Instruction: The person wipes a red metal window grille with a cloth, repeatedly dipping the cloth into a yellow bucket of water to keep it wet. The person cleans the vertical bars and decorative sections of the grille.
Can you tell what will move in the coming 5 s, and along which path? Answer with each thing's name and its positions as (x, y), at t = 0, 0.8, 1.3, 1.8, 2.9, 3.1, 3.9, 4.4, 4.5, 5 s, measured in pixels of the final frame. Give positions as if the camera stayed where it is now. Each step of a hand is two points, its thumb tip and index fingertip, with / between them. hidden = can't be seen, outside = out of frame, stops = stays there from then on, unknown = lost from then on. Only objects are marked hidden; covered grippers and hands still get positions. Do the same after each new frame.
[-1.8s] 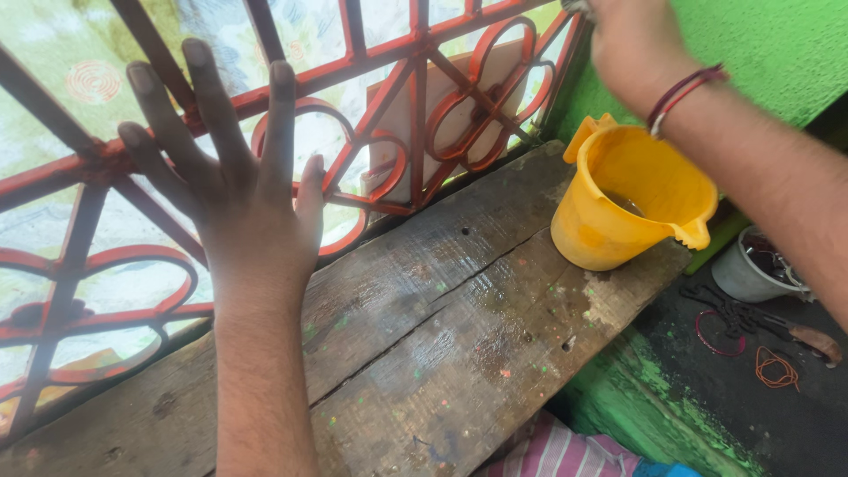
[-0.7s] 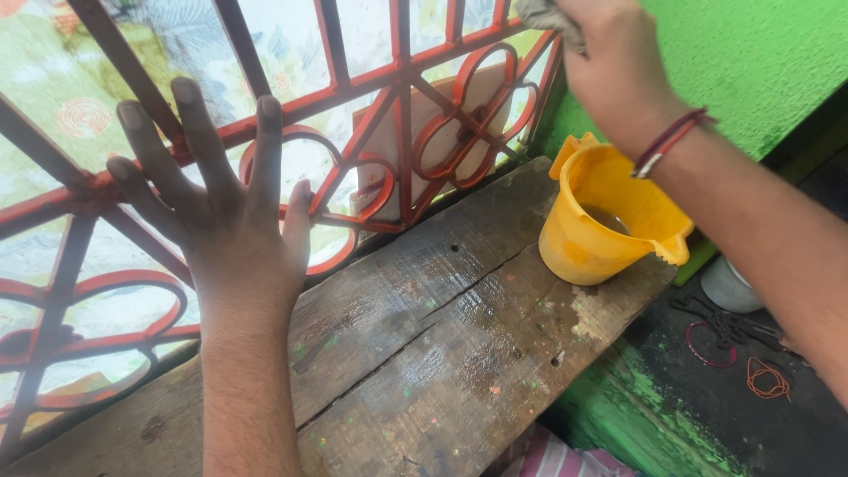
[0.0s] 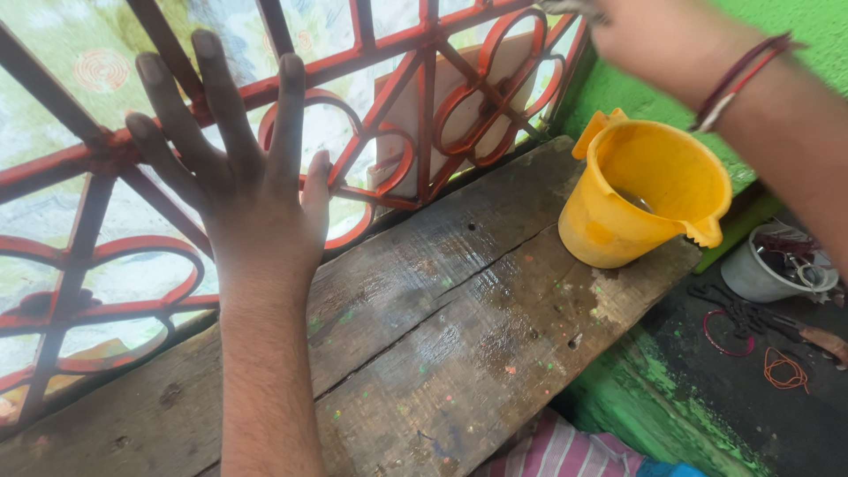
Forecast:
grey-brown cloth: (567, 7) (562, 6) outside (527, 5) (448, 31) (456, 46) (464, 57) (465, 48) (469, 45) (435, 31)
left hand: (322, 168)/(293, 59) (323, 165)/(287, 62) (321, 165)/(286, 72) (320, 168)/(288, 69) (315, 171)/(290, 74) (316, 172)/(290, 75) (315, 178)/(288, 78) stops
right hand: (596, 19)/(584, 9) (580, 28)/outside (577, 21)/outside (555, 36)/outside (483, 73)/outside (503, 81)/(442, 4) (480, 88)/(434, 2) (501, 67)/(445, 1) (498, 71)/(451, 6) (477, 59)/(439, 10)

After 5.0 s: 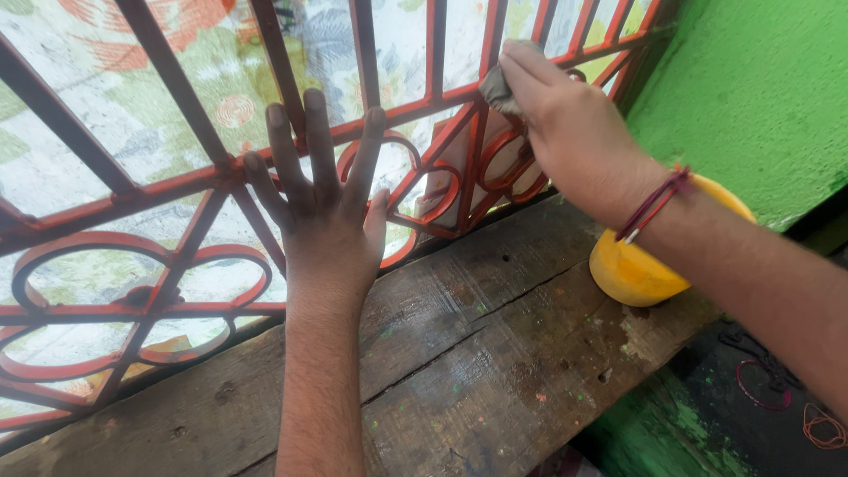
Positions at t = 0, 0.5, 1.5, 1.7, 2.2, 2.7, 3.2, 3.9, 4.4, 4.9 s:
grey-brown cloth: (502, 83) (502, 95) (454, 115) (454, 105) (400, 129) (403, 143) (420, 148) (375, 162) (357, 163) (337, 162)
left hand: (380, 198)/(374, 116) (381, 199)/(377, 117) (382, 201)/(378, 119) (382, 189)/(374, 112) (356, 179)/(304, 108) (353, 180)/(307, 114) (353, 181)/(303, 109) (320, 177)/(171, 124) (315, 182)/(155, 134) (311, 186)/(161, 136)
right hand: (536, 107)/(508, 68) (539, 115)/(506, 81) (491, 136)/(446, 81) (485, 132)/(447, 92) (442, 171)/(398, 108) (439, 169)/(388, 109) (453, 171)/(399, 111) (426, 197)/(355, 131) (403, 180)/(328, 130) (383, 187)/(307, 129)

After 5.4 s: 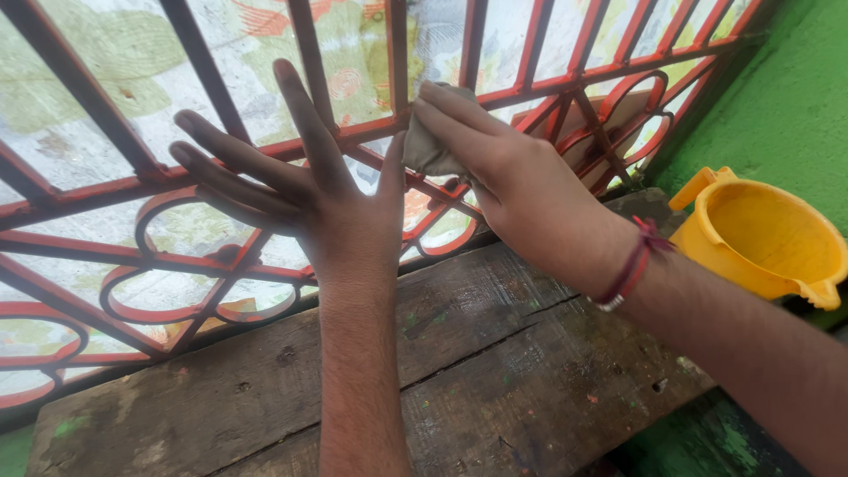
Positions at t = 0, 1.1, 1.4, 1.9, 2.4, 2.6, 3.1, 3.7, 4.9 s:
grey-brown cloth: (435, 135) (574, 174) (567, 193) (539, 168) (408, 136) (399, 129) (385, 134) (390, 152) (406, 146)
left hand: (396, 161)/(287, 99) (600, 228)/(557, 167) (628, 227)/(540, 161) (595, 190)/(509, 115) (411, 166)/(392, 95) (394, 173)/(382, 77) (377, 176)/(364, 76) (393, 218)/(390, 116) (376, 189)/(382, 96)
right hand: (473, 165)/(417, 102) (601, 160)/(566, 163) (615, 153)/(542, 167) (614, 95)/(507, 130) (523, 134)/(512, 86) (491, 154)/(479, 135) (515, 156)/(495, 153) (512, 155)/(495, 151) (490, 170)/(501, 114)

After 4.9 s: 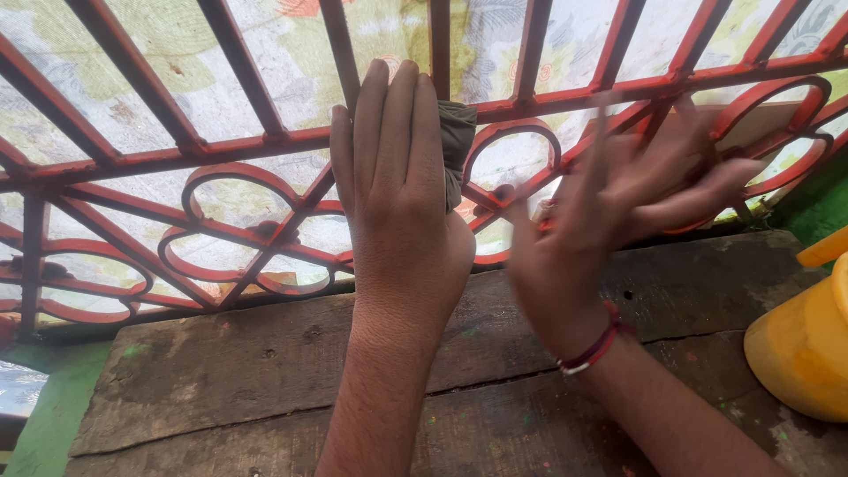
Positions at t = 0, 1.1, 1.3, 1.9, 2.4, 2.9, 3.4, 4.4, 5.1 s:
grey-brown cloth: (448, 146) (541, 177) (548, 179) (310, 140) (303, 158) (319, 180) (327, 198) (221, 186) (139, 172)
left hand: (411, 188)/(423, 87) (538, 234)/(504, 138) (572, 224)/(537, 122) (340, 178)/(300, 72) (338, 226)/(322, 97) (333, 237)/(323, 124) (314, 259)/(309, 146) (240, 263)/(234, 128) (152, 227)/(120, 113)
right hand: (550, 184)/(573, 118) (572, 136)/(513, 145) (587, 123)/(526, 125) (594, 144)/(580, 120) (591, 178)/(570, 137) (538, 183)/(516, 170) (537, 185)/(525, 168) (537, 190)/(521, 169) (533, 193)/(519, 170)

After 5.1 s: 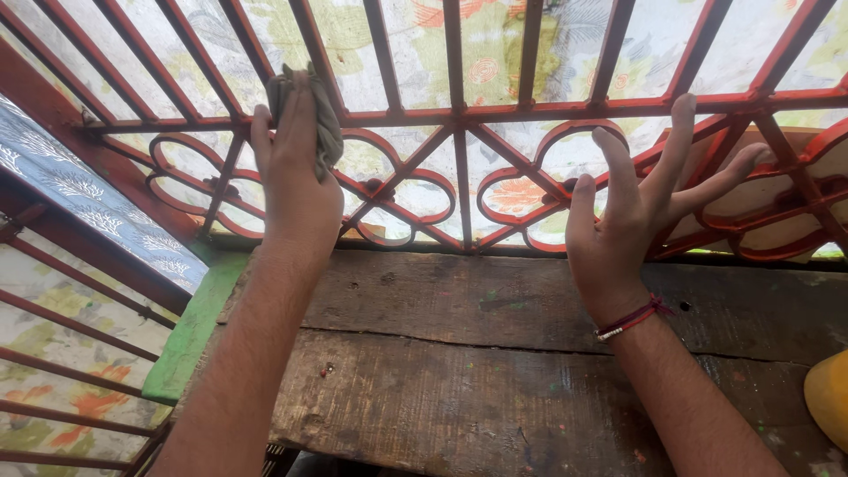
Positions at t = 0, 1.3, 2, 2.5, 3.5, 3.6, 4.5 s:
grey-brown cloth: (310, 119) (241, 120) (246, 137) (255, 115) (259, 135) (259, 143) (216, 127)
left hand: (309, 160)/(308, 77) (246, 137)/(206, 84) (244, 153)/(228, 98) (271, 159)/(250, 84) (250, 180)/(261, 98) (253, 192)/(258, 110) (220, 161)/(213, 114)
right hand: (610, 185)/(599, 161) (592, 185)/(583, 161) (588, 189)/(576, 168) (534, 203)/(525, 160) (503, 227)/(526, 153) stops

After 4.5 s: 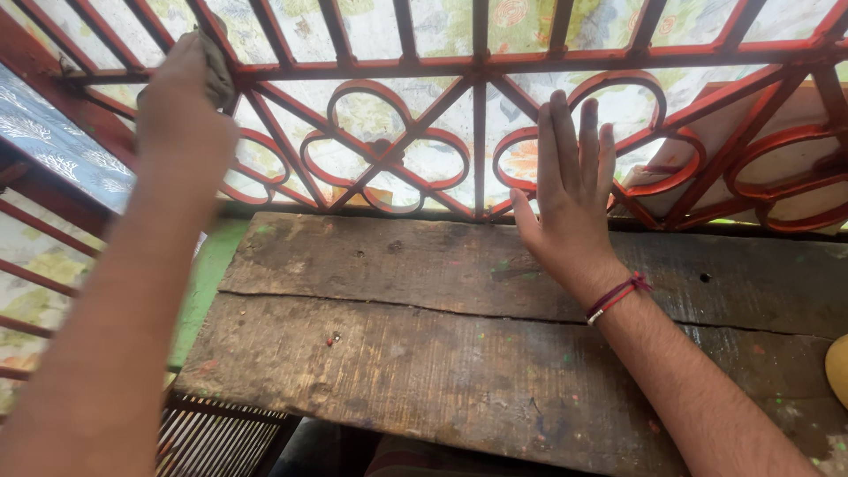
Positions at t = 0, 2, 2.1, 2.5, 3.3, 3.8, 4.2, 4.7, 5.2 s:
grey-brown cloth: (209, 73) hidden (233, 122) (257, 190) (573, 332) outside outside outside outside
right hand: (516, 191)/(549, 110) (532, 172)/(544, 99) (530, 171)/(546, 93) (523, 177)/(549, 109) (589, 337)/(554, 315) outside outside outside outside

